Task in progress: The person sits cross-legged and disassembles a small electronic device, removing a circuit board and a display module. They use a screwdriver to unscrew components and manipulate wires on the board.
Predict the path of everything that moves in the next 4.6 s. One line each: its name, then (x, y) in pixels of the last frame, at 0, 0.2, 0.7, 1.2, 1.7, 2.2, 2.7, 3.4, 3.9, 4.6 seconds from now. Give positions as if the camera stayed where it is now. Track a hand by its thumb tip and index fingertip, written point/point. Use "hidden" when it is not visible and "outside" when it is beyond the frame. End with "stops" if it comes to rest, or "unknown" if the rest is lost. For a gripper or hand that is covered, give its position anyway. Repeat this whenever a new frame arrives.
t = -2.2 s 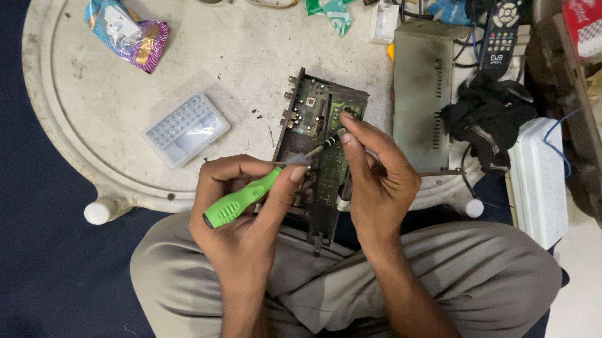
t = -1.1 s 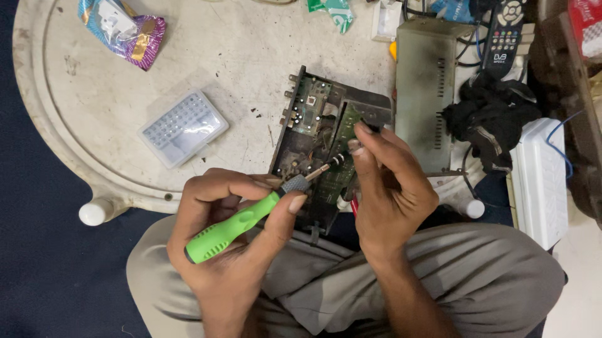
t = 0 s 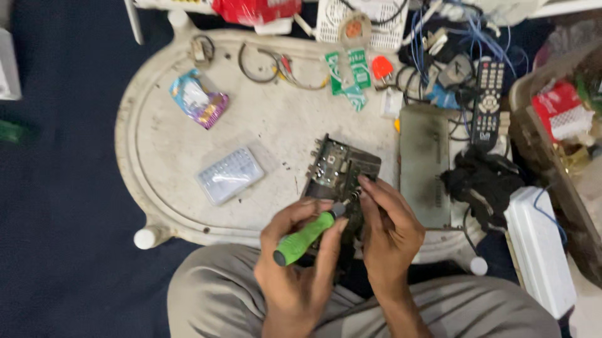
green-handled screwdriver: (318, 226) (318, 221) (312, 231) (321, 257) (322, 263) (317, 257) (315, 252) (305, 242) stops
left hand: (338, 225)/(302, 203) (336, 223)/(316, 205) (330, 233)/(307, 209) (349, 244)/(316, 235) (351, 244)/(314, 243) (345, 242)/(312, 235) (345, 240)/(313, 233) (335, 234)/(304, 225) stops

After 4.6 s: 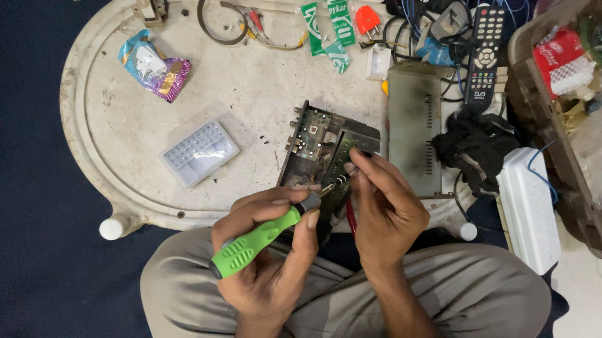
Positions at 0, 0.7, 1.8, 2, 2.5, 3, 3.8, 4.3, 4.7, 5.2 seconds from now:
green-handled screwdriver: (280, 223) (285, 227) (282, 225) (283, 224) (285, 222) (278, 223) (280, 222) (281, 222) (282, 205) (303, 207)
left hand: (314, 217)/(276, 206) (321, 216)/(282, 208) (317, 216)/(277, 205) (317, 215)/(277, 205) (318, 215)/(281, 204) (311, 217)/(273, 204) (315, 217)/(277, 206) (315, 217)/(277, 203) (329, 202)/(315, 178) (338, 194)/(328, 180)
right hand: (359, 172)/(361, 154) (358, 172)/(359, 155) (356, 172)/(362, 153) (354, 172)/(360, 155) (354, 173)/(361, 153) (352, 172)/(363, 150) (354, 174)/(362, 153) (352, 175)/(361, 154) (352, 181)/(357, 163) (345, 185)/(352, 166)

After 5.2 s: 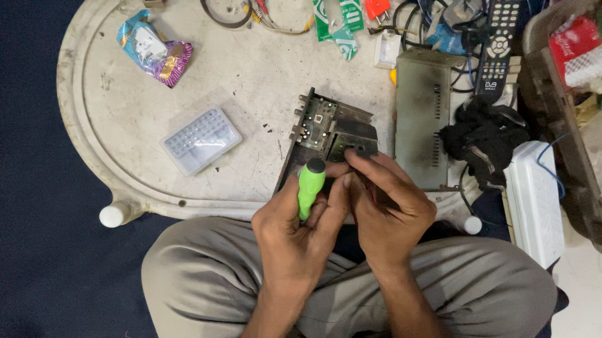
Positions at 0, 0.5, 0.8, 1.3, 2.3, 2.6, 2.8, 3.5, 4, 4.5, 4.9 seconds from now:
green-handled screwdriver: (308, 194) (289, 186) (287, 184) (299, 191) (260, 177) (260, 197) (265, 216) (258, 189) (255, 189) (248, 185) (247, 184)
black front panel with green circuit board: (347, 158) (346, 159) (347, 160) (347, 160) (341, 175) (339, 175) (341, 172) (341, 179) (340, 180) (337, 180) (335, 179)
left hand: (344, 181)/(334, 167) (337, 186)/(333, 170) (335, 184)/(332, 165) (333, 184)/(329, 168) (277, 179)/(282, 159) (290, 208)/(282, 168) (308, 207)/(287, 184) (282, 187)/(268, 163) (280, 186)/(265, 163) (273, 183)/(259, 160) (272, 182)/(261, 158)
right hand: (350, 173)/(358, 153) (351, 171)/(357, 153) (351, 172)/(357, 156) (350, 175)/(355, 163) (361, 172)/(365, 165) (362, 168)/(365, 161) (366, 164)/(370, 156) (366, 165)/(365, 154) (365, 168)/(364, 156) stops

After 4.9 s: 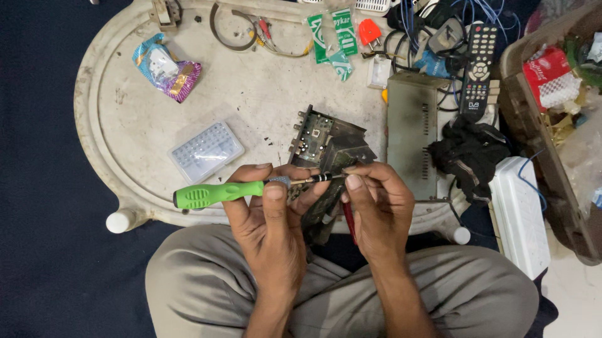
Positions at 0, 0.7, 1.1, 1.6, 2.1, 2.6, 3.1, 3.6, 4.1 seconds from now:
green-handled screwdriver: (254, 189) (248, 182) (248, 185) (249, 182) (248, 183) (248, 193) (284, 214) (323, 238) (332, 234)
black front panel with green circuit board: (330, 191) (327, 192) (327, 193) (327, 195) (328, 197) (327, 191) (335, 180) stops
left hand: (276, 186)/(266, 167) (268, 182)/(259, 164) (268, 183)/(259, 165) (268, 183)/(259, 165) (267, 183)/(260, 165) (276, 188)/(257, 171) (322, 197)/(295, 191) (359, 198)/(328, 197) (356, 201)/(332, 195)
right hand: (353, 181)/(354, 172) (351, 183)/(347, 174) (352, 184)/(346, 176) (350, 185)/(348, 177) (345, 185)/(346, 177) (338, 177)/(348, 169) (345, 169)/(361, 160) (352, 173)/(364, 160) (350, 177)/(362, 163)

